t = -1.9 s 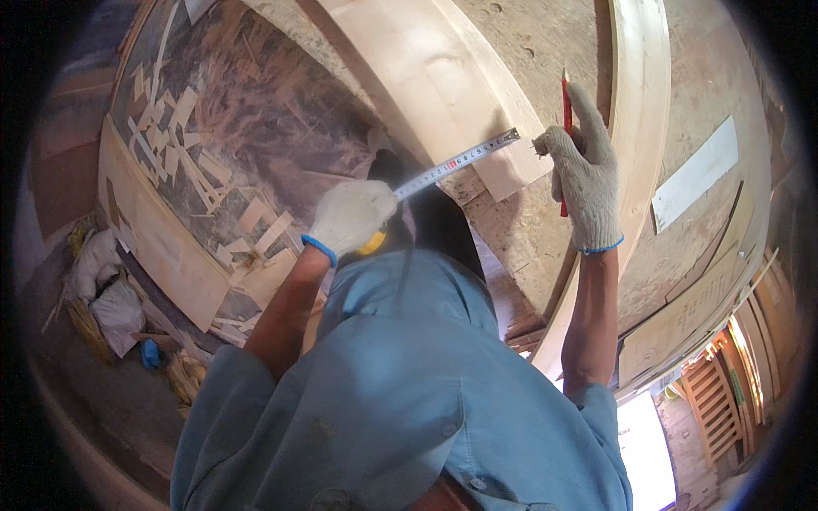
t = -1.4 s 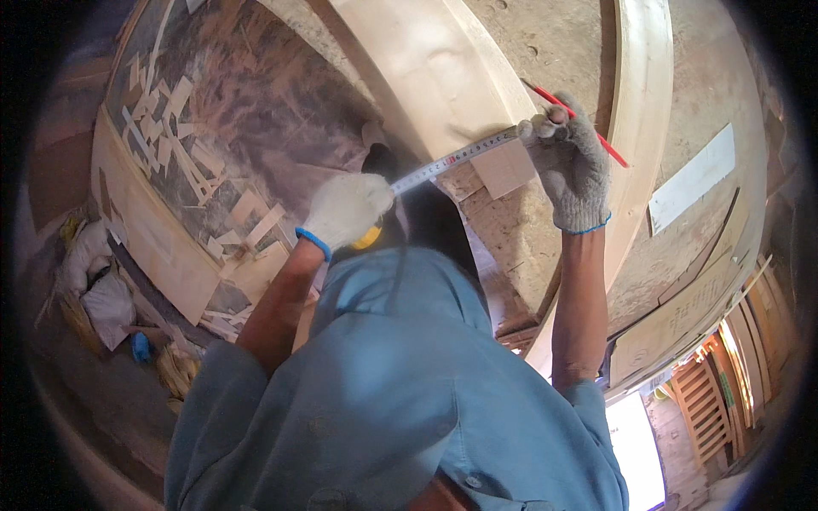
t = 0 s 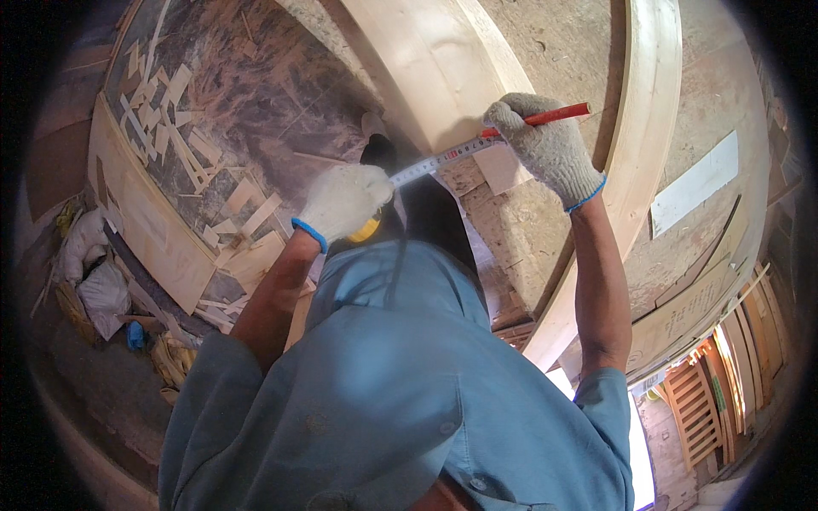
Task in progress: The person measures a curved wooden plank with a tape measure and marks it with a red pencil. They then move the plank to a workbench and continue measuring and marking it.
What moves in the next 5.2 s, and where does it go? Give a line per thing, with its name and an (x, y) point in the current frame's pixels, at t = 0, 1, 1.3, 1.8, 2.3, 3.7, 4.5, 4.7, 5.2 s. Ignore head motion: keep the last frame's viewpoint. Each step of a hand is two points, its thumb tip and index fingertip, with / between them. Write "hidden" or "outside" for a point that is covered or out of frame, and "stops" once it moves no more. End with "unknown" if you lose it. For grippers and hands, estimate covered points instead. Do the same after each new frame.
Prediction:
yellow tape measure: (363, 226) (369, 235) (367, 234) (347, 243) (373, 180) (305, 186) (291, 195) stops
red pencil: (534, 120) (537, 125) (537, 127) (564, 120) (550, 161) (560, 193) (519, 140) (507, 133) (491, 136)
curved wooden plank: (419, 54) (419, 54) (419, 54) (419, 54) (426, 19) (408, 34) stops
left hand: (385, 188)/(379, 194) (398, 202)/(388, 203) (397, 201)/(387, 203) (379, 215)/(367, 219) (379, 133)/(396, 133) (339, 151)/(331, 153) (324, 160)/(315, 161) (324, 161)/(315, 162) (317, 158)/(307, 160)
right hand: (494, 110)/(492, 123) (497, 108)/(496, 126) (493, 113)/(492, 127) (538, 100)/(522, 108) (539, 131)/(536, 112) (546, 156)/(532, 145) (484, 115)/(466, 114) (460, 118)/(453, 118) (441, 134)/(443, 128)

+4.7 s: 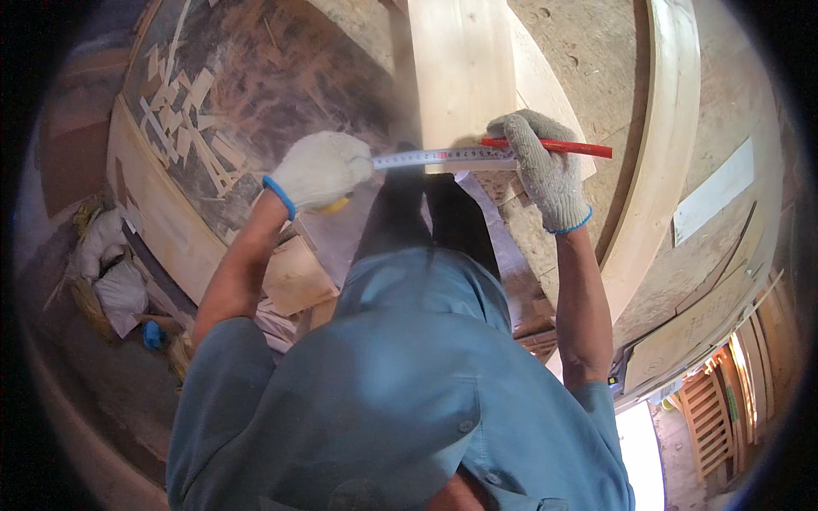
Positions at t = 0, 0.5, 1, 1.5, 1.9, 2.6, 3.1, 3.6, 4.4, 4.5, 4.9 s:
yellow tape measure: (332, 202) (327, 199) (328, 198) (330, 217) (324, 224) (457, 255) (384, 109) (305, 9) (244, 4) stops
red pencil: (547, 146) (531, 147) (525, 149) (523, 149) (555, 138) (600, 203) (627, 114) outside hidden hidden outside
left hand: (367, 168)/(356, 168) (359, 164)/(348, 166) (359, 161)/(349, 167) (365, 188)/(357, 190) (357, 200)/(356, 196) (483, 244)/(475, 240) (409, 78)/(412, 91) outside outside stops
right hand: (504, 130)/(495, 129) (485, 145)/(485, 138) (481, 136)/(481, 136) (483, 149)/(479, 135) (526, 109)/(508, 114) (588, 179)/(574, 164) (630, 83)/(602, 73) outside unknown

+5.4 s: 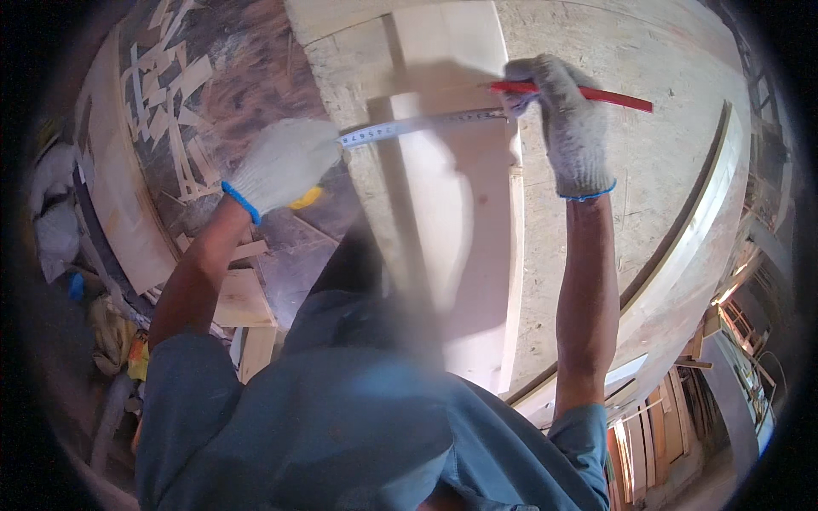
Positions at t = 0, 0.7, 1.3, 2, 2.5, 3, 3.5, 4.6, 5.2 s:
yellow tape measure: (304, 195) (310, 196) (311, 195) (311, 196) (310, 200) (314, 198) (315, 198) (328, 117) (309, 107)
red pencil: (571, 93) (547, 90) (531, 92) (527, 95) (539, 97) (528, 99) (528, 100) (590, 96) (574, 37)
left hand: (333, 147)/(324, 146) (332, 152)/(323, 148) (336, 147)/(329, 143) (333, 150)/(325, 147) (339, 148)/(330, 146) (343, 148)/(332, 148) (342, 152)/(334, 149) (357, 81)/(345, 75) (342, 69)/(337, 70)
right hand: (535, 61)/(511, 69) (501, 73)/(488, 79) (478, 88)/(474, 83) (477, 86)/(470, 88) (487, 81)/(478, 88) (478, 91)/(471, 93) (479, 92)/(471, 96) (576, 67)/(552, 63) (529, 12)/(514, 14)

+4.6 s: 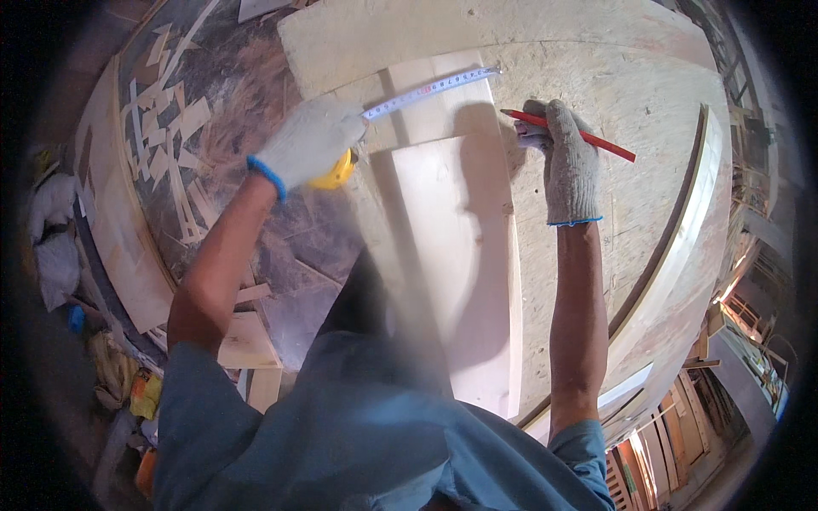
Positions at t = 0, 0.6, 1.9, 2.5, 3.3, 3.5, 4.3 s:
yellow tape measure: (332, 170) (313, 159) (315, 161) (323, 173) (405, 365) (419, 367) (430, 331)
red pencil: (570, 132) (552, 81) (508, 48) (511, 55) (516, 394) (514, 409) (508, 430)
curved wooden plank: (463, 281) (463, 281) (463, 281) (463, 281) (463, 281) (474, 363) (485, 371)
left hand: (357, 135)/(346, 129) (342, 122)/(337, 122) (335, 127)/(337, 122) (354, 142)/(348, 136) (418, 337)/(415, 340) (435, 345)/(433, 349) (462, 308)/(462, 303)
right hand: (556, 106)/(534, 104) (510, 62)/(497, 63) (465, 49)/(468, 48) (464, 63)/(462, 55) (521, 373)/(529, 356) (525, 393)/(530, 378) (521, 416)/(525, 407)

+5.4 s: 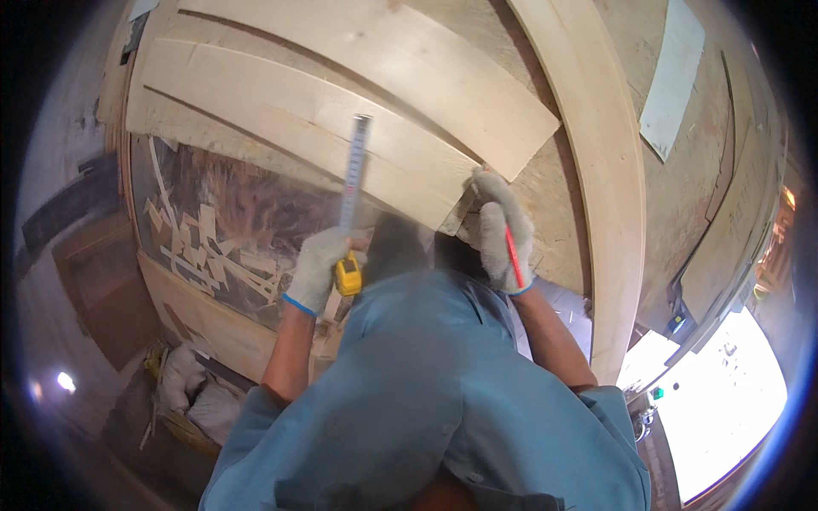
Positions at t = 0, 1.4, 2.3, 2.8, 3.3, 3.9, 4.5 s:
yellow tape measure: (348, 273) (400, 291) (402, 288) (403, 289) (409, 302) (318, 279) (196, 16)
red pencil: (511, 249) (478, 151) (475, 147) (475, 149) (480, 154) (577, 172) (592, 190)
curved wooden plank: (409, 57) (409, 57) (409, 57) (409, 57) (409, 57) (409, 57) outside
curved wooden plank: (326, 125) (342, 105) stops
left hand: (349, 238)/(357, 238) (410, 255)/(415, 267) (411, 256)/(414, 265) (412, 258)/(416, 266) (426, 276)/(423, 276) (325, 236)/(335, 239) outside
right hand: (497, 200)/(489, 177) (442, 163)/(446, 171) (435, 172)/(443, 152) (435, 171)/(443, 155) (452, 178)/(440, 164) (559, 150)/(542, 161) (582, 167)/(567, 182)

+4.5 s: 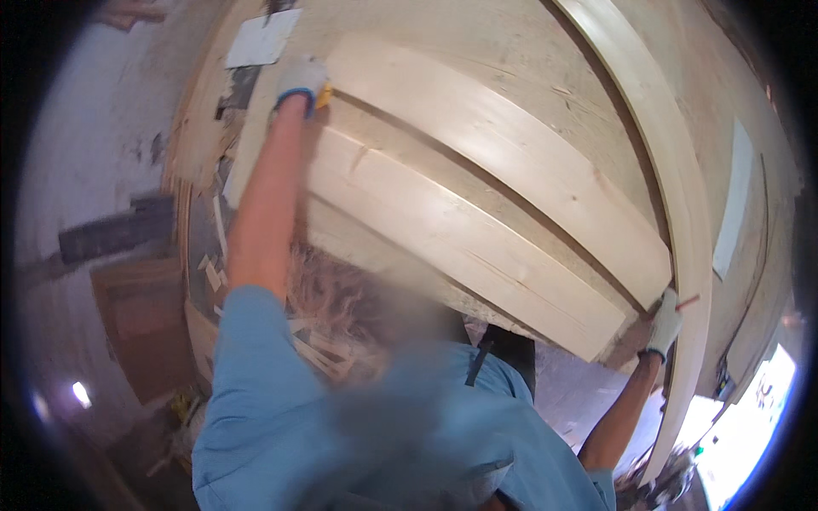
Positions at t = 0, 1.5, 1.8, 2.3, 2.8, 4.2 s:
yellow tape measure: (321, 95) (239, 149) (239, 197) (250, 203) hidden (252, 209)
red pencil: (675, 307) (629, 385) (602, 399) (608, 387) stops
curved wooden plank: (518, 143) (509, 277) (489, 291) (441, 259) (417, 242) (398, 253)
left hand: (322, 65)/(316, 66) (228, 117)/(244, 113) (243, 156)/(252, 159) (242, 169)/(245, 171) (278, 157)/(271, 148) (264, 164)/(266, 153)
right hand: (670, 291)/(657, 301) (643, 374)/(639, 363) (611, 381)/(606, 367) (615, 369)/(610, 361) (613, 370)/(609, 367) (605, 369)/(605, 366)

